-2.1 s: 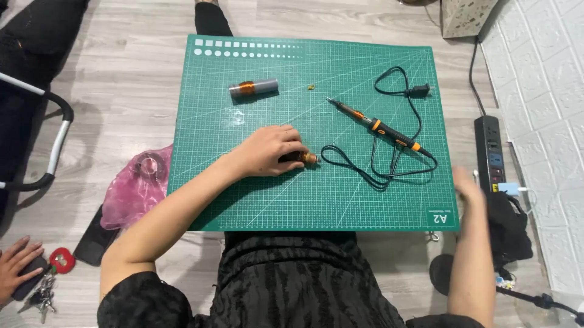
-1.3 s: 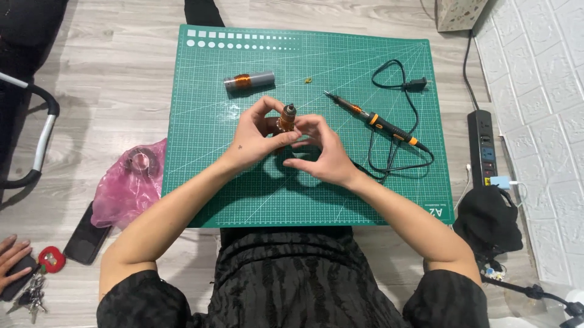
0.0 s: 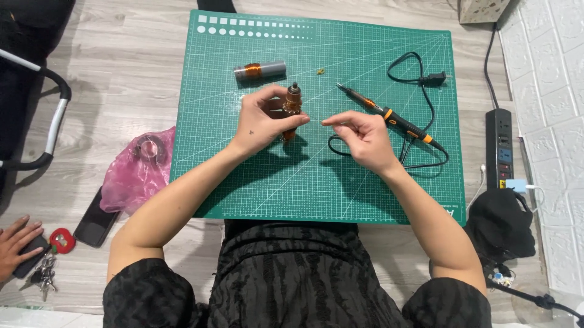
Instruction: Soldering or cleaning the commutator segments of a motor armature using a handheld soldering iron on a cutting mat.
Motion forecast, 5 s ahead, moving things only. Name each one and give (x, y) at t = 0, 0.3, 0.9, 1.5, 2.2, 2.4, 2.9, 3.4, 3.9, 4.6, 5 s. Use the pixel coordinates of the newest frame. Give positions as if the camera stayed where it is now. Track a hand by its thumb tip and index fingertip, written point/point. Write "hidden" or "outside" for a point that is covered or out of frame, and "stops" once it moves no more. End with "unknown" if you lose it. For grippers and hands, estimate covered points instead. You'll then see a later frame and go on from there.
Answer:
copper-wound motor armature: (291, 109) (296, 128) (290, 133) (302, 149) (297, 149) (296, 148) (289, 125) (294, 142) (296, 138) (298, 130) (302, 148)
left hand: (306, 121)/(299, 99) (311, 141)/(314, 117) (314, 145)/(313, 128) (312, 163)/(319, 130) (308, 150)/(313, 130) (309, 160)/(313, 142) (308, 134)/(304, 116) (306, 137)/(309, 120) (306, 125)/(309, 127) (313, 138)/(317, 117) (310, 162)/(320, 128)
right hand: (334, 126)/(323, 122) (338, 119)/(327, 115) (322, 126)/(322, 125) (325, 129)/(324, 130) (323, 133)/(323, 133) (319, 132)/(322, 133) (323, 134)/(313, 134) (327, 136)/(313, 129) (318, 137)/(315, 134) (324, 127)/(321, 135) (320, 130)/(332, 131)

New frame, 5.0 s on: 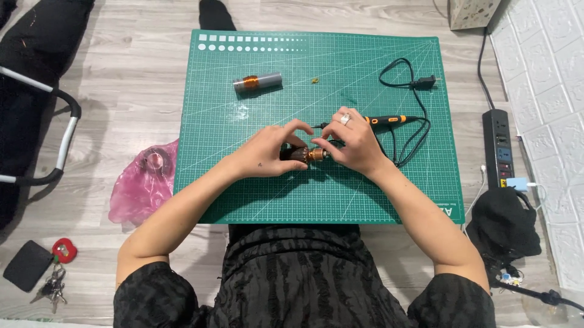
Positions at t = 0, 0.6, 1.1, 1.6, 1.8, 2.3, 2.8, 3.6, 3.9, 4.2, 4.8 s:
copper-wound motor armature: (296, 155) (293, 151) (296, 157) (281, 123) (270, 109) (289, 121) (270, 112) (240, 91) (237, 90) (226, 87) (202, 77)
black and orange soldering iron: (368, 121) (368, 121) (368, 121) (368, 121) (357, 135) (366, 134) (366, 121) (375, 131) (383, 110) (390, 121) (385, 107)
left hand: (304, 167)/(312, 134) (303, 167)/(308, 135) (302, 170)/(308, 151) (297, 132)/(292, 120) (285, 116)/(279, 100) (293, 127)/(299, 96) (282, 110)/(288, 106) (251, 86)/(254, 83) (246, 82)/(250, 80) (234, 77)/(238, 74) (211, 66)/(211, 63)
right hand: (312, 137)/(324, 138) (314, 133)/(326, 133) (309, 141)/(322, 129) (309, 139)/(320, 146) (309, 145)/(311, 141) (323, 130)/(322, 123) (333, 109)/(336, 106) (339, 124)/(336, 118) (351, 101)/(351, 101) (352, 117)/(351, 114) (369, 98)/(369, 92)

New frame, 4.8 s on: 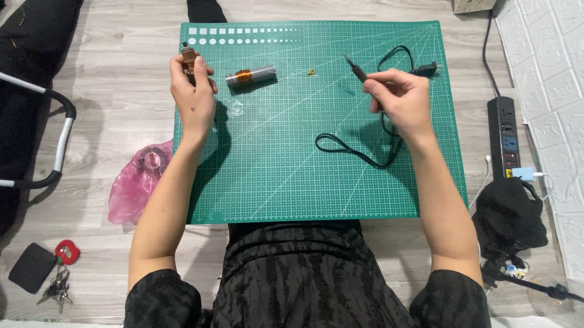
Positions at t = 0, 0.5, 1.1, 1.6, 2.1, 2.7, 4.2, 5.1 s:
copper-wound motor armature: (192, 71) (174, 68) (148, 69) (141, 71) (120, 77) (202, 84) (274, 129) (247, 104)
black and orange soldering iron: (381, 97) (386, 95) (407, 117) (413, 122) (415, 118) (407, 83) (357, 124) (365, 109)
left hand: (200, 59)/(200, 56) (181, 55)/(180, 53) (151, 54)/(153, 52) (142, 57)/(143, 55) (119, 62)/(120, 59) (184, 59)/(187, 48) (293, 128)/(306, 121) (247, 80)/(258, 73)
right hand: (366, 87)/(365, 81) (375, 82)/(375, 75) (382, 114)/(378, 106) (398, 119)/(393, 110) (401, 117)/(398, 105) (398, 72)/(401, 63) (321, 131)/(320, 128) (346, 104)/(346, 94)

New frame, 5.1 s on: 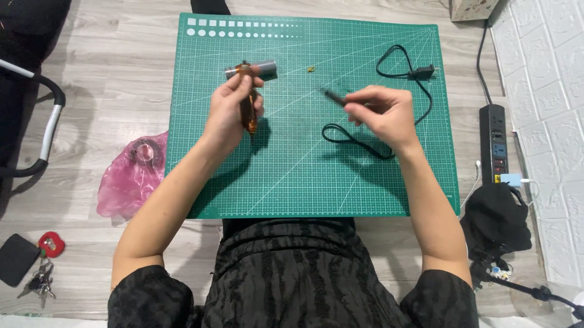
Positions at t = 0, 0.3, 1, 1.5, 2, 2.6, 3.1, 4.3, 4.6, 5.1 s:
copper-wound motor armature: (247, 100) (238, 94) (210, 85) (198, 82) (222, 88) (265, 107) (273, 118) (278, 128) (287, 146) (278, 122)
black and orange soldering iron: (367, 111) (374, 119) (387, 109) (387, 117) (419, 114) (395, 112) stops
left hand: (249, 76)/(260, 70) (233, 68)/(243, 61) (202, 61)/(210, 49) (186, 57)/(192, 49) (221, 65)/(227, 54) (279, 102)/(277, 90) (291, 118)/(289, 102) (296, 133)/(291, 116) (301, 163)/(307, 128) (296, 127)/(296, 106)
right hand: (347, 105)/(347, 95) (339, 119)/(339, 115) (354, 109)/(351, 97) (356, 120)/(357, 114) (393, 88)/(395, 81) (300, 132)/(302, 121) (311, 129)/(300, 131) (316, 124)/(310, 128) (307, 130)/(317, 131) (315, 131)/(304, 132)

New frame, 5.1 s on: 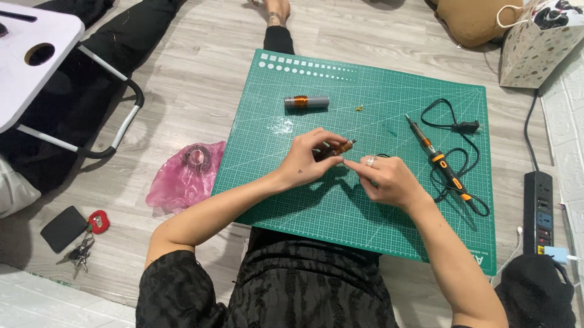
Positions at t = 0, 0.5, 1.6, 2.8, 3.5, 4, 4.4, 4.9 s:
copper-wound motor armature: (327, 152) (334, 180) (330, 174) (328, 155) (328, 178) (327, 158) (327, 174) (320, 140)
left hand: (342, 159)/(345, 141) (343, 189)/(355, 167) (342, 189)/(354, 165) (341, 167)/(344, 157) (340, 192)/(350, 165) (335, 158)/(343, 138) (340, 187)/(347, 174) (334, 141)/(337, 131)
right hand: (360, 166)/(350, 165) (359, 160)/(364, 161) (357, 166)/(371, 171) (355, 167)/(361, 171) (360, 163)/(367, 166) (360, 165)/(352, 166) (357, 166)/(359, 169) (366, 159)/(352, 149)

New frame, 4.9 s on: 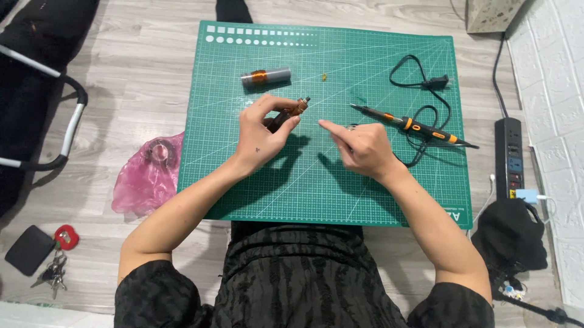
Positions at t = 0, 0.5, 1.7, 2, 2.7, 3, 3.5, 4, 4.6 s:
copper-wound motor armature: (283, 117) (280, 115) (299, 152) (292, 128) (292, 135) (299, 150) (298, 150) (295, 134) (293, 130)
left hand: (299, 116)/(300, 104) (295, 111)/(292, 97) (312, 163)/(319, 139) (305, 131)/(305, 118) (306, 143)/(307, 136) (309, 151)/(311, 116) (308, 160)/(313, 149) (312, 134)/(315, 122) (302, 123)/(309, 112)
right hand: (335, 131)/(319, 122) (331, 137)/(313, 129) (325, 138)/(319, 137) (325, 138)/(320, 141) (321, 142)/(321, 146) (329, 136)/(324, 136) (318, 143)/(322, 146) (325, 138)/(318, 139) (324, 142)/(313, 137)

